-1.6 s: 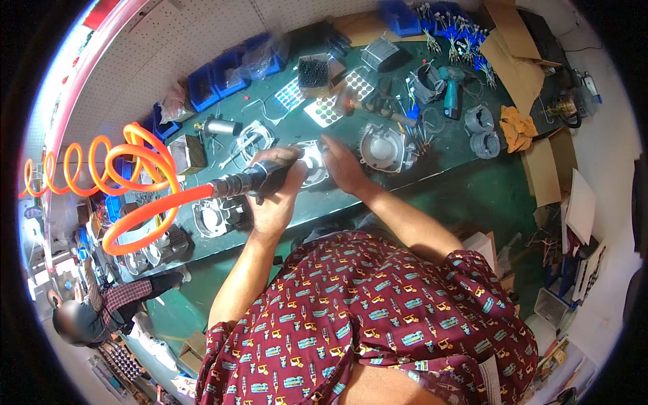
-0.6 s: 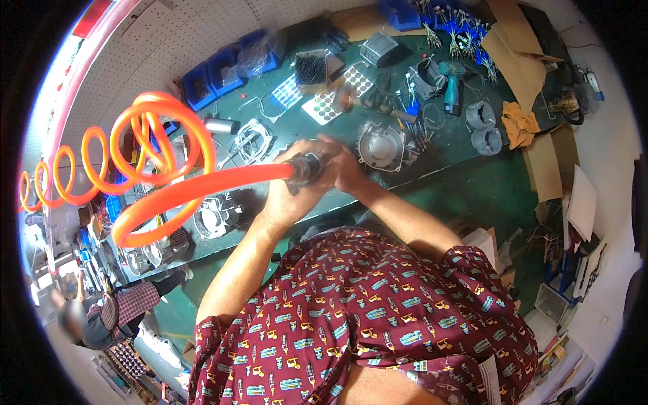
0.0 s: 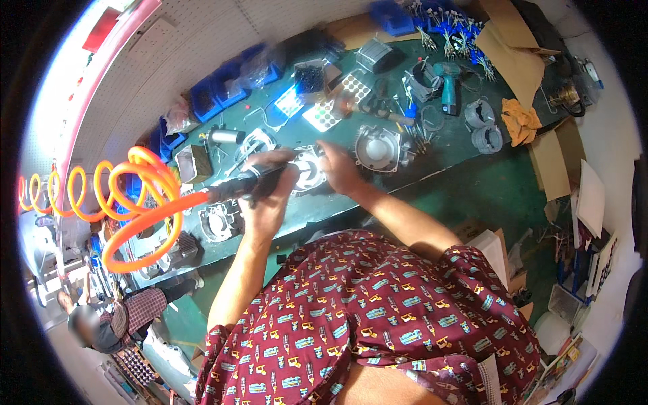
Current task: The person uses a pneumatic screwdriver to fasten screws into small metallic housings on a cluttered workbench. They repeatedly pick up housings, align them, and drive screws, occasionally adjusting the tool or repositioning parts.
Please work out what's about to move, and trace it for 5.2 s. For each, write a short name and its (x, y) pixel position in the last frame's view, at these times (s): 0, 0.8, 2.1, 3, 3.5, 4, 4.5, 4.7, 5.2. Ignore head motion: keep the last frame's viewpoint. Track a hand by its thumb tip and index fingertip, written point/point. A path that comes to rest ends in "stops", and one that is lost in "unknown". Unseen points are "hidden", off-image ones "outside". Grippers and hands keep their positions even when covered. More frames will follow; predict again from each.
black pneumatic screwdriver with orange coiled hose: (259, 180) (227, 199) (233, 186) (224, 196) (235, 227) (250, 216) (252, 212) (262, 199) (275, 187)
left hand: (294, 171)/(285, 158) (253, 179)/(242, 172) (261, 172)/(255, 158) (252, 177)/(240, 167) (257, 200)/(249, 198) (284, 196)/(274, 191) (283, 195)/(267, 183) (290, 187)/(269, 175) (269, 208)/(257, 209)
right hand: (324, 159)/(321, 142) (327, 159)/(325, 143) (326, 161)/(324, 142) (326, 160)/(324, 144) (319, 168)/(318, 148) (316, 173)/(317, 152) (310, 182)/(309, 151) (292, 222)/(278, 187) (294, 210)/(281, 181)

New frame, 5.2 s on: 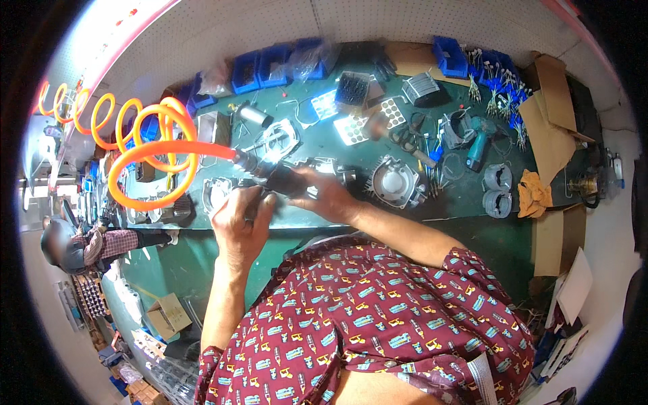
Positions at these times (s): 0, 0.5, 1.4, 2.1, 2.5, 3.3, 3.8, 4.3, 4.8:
black pneumatic screwdriver with orange coiled hose: (281, 179) (272, 184) (229, 198) (251, 194) (255, 196) (267, 193) (264, 191) (278, 196) (274, 194)
finned silver metal housing: (322, 172) (322, 172) (327, 195) (323, 169) stops
left hand: (270, 197)/(258, 195) (247, 186)/(253, 199) (260, 186)/(244, 173) (282, 178)/(267, 171) (286, 179)/(276, 175) (304, 182)/(300, 176) (299, 181)/(294, 178) (314, 193)/(308, 180) (310, 188)/(304, 179)
right hand: (292, 206)/(288, 174) (297, 219)/(289, 187) (338, 205)/(327, 188) (324, 150)/(317, 150) (322, 150)/(317, 149) (318, 151)/(312, 150) (318, 151)/(311, 148) (317, 157)/(314, 152) (322, 182)/(315, 181)

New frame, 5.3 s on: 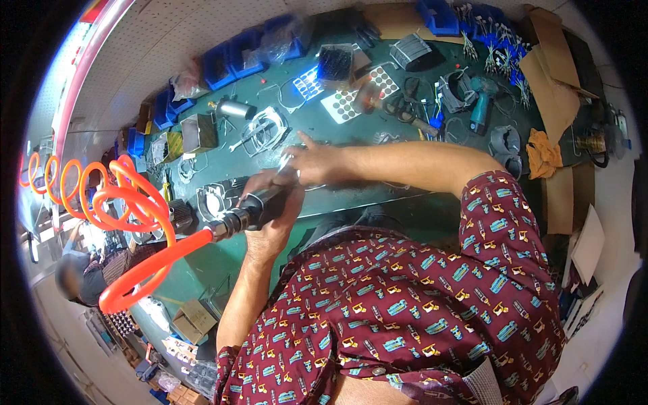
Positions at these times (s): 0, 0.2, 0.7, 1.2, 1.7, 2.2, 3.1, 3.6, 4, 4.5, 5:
black pneumatic screwdriver with orange coiled hose: (261, 208) (251, 208) (214, 215) (176, 225) (185, 243) (183, 282) (180, 285) (181, 280) (176, 309) (129, 300) (108, 302)
finned silver metal housing: (306, 168) (304, 168) (307, 162) (354, 149) stops
small dark screw: hidden hidden hidden hidden hidden hidden hidden (280, 169) (247, 197) (160, 214) (113, 225)
left hand: (300, 193)/(293, 182) (290, 193)/(283, 184) (254, 193)/(240, 186) (155, 220)/(155, 209) (163, 237)/(164, 229) (170, 281)/(163, 270) (163, 284)/(159, 272) (167, 275)/(162, 269) (167, 308)/(158, 300) (122, 299)/(120, 295) (102, 304)/(100, 299)
right hand: (308, 183)/(305, 183) (309, 181)/(308, 181) (313, 174)/(305, 173) (295, 160)/(287, 151) (322, 123)/(319, 119) (348, 76)/(345, 72) (314, 139)/(309, 129) (290, 162)/(289, 154) (255, 187)/(249, 181) (159, 214)/(158, 205) (127, 248)/(127, 238)

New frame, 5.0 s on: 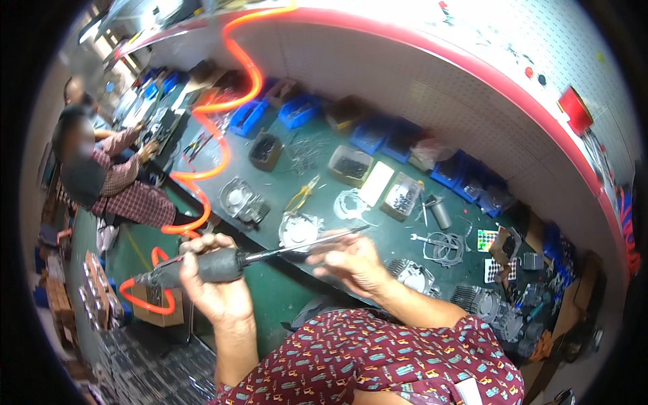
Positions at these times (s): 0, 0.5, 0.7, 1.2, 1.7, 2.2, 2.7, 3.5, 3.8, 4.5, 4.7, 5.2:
black pneumatic screwdriver with orange coiled hose: (205, 267) (145, 206) (137, 177) (151, 167) (146, 152) (158, 130) (158, 125) (158, 132) (183, 165) (228, 188) (231, 184) (237, 185)
small dark screw: (364, 228) (305, 164) (283, 144) (249, 139) (203, 118) (183, 103) (180, 99) hidden hidden hidden hidden hidden
left hand: (188, 257)/(189, 245) (126, 197)/(130, 187) (119, 170)/(125, 162) (143, 158)/(148, 154) (143, 146)/(144, 142) (160, 126)/(160, 122) (161, 118)/(162, 116) (152, 120)/(158, 115) (177, 146)/(183, 141) (228, 162)/(238, 157) (230, 160)/(240, 153) (237, 162)/(245, 157)
right hand: (330, 255)/(319, 237) (339, 228)/(336, 227) (336, 216)/(334, 216) (323, 201)/(323, 201) (258, 140)/(259, 138) (256, 127)/(258, 130) (256, 116)/(258, 117) (303, 179)/(308, 174) (352, 258)/(354, 244) (371, 319)/(379, 308) stops

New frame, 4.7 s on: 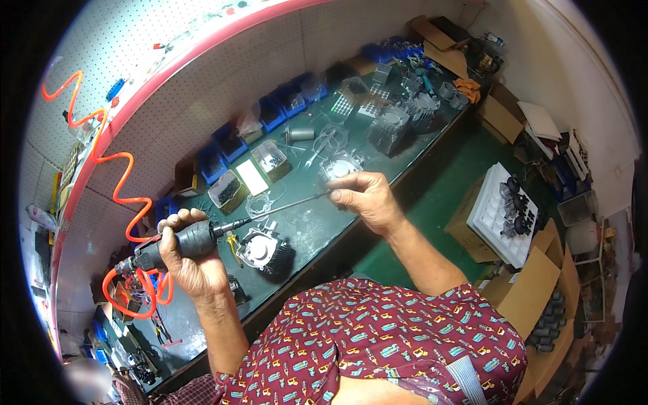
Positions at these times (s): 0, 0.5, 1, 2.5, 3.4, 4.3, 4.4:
black pneumatic screwdriver with orange coiled hose: (182, 244) (186, 242) (191, 242) (215, 229) (242, 211) (234, 223) (234, 222)
left hand: (166, 232)/(166, 223) (171, 230)/(171, 223) (176, 228)/(177, 220) (214, 211)/(210, 207) (238, 201)/(252, 199) (233, 229)/(233, 208) (222, 225)/(230, 203)
right hand: (334, 197)/(330, 189) (336, 195)/(332, 188) (344, 192)/(339, 189) (349, 200)/(346, 200) (286, 213)/(290, 220) (290, 219)/(293, 226) (286, 222)/(290, 228)

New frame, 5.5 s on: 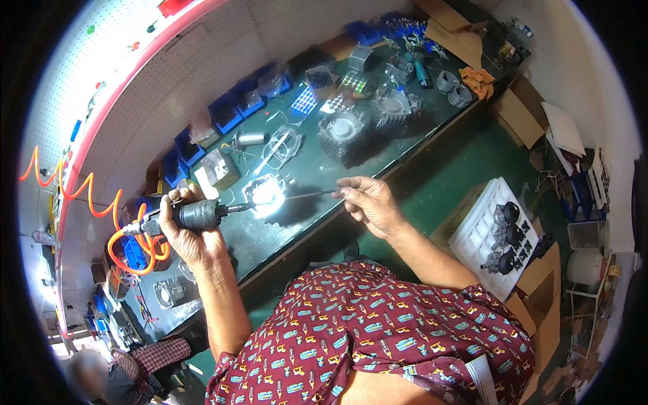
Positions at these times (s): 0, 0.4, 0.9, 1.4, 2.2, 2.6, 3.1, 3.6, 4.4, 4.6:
black pneumatic screwdriver with orange coiled hose: (186, 218) (193, 193) (205, 158) (253, 123) (249, 135) (244, 142) (236, 146) (235, 149) (236, 143) (238, 144)
left hand: (164, 203)/(170, 198) (170, 180)/(178, 173) (184, 146)/(190, 135) (235, 111)/(234, 108) (226, 125)/(231, 124) (220, 133)/(224, 130) (212, 139)/(218, 135) (212, 142)/(214, 138) (211, 134)/(214, 130) (215, 138)/(214, 130)
right hand: (346, 191)/(339, 185) (343, 175)/(337, 169) (342, 152)/(337, 149) (374, 112)/(370, 119) (367, 100)/(365, 108) (360, 102)/(355, 108) (363, 100)/(360, 103) (363, 106)/(358, 104) (363, 107)/(357, 106) (360, 110)/(354, 110)

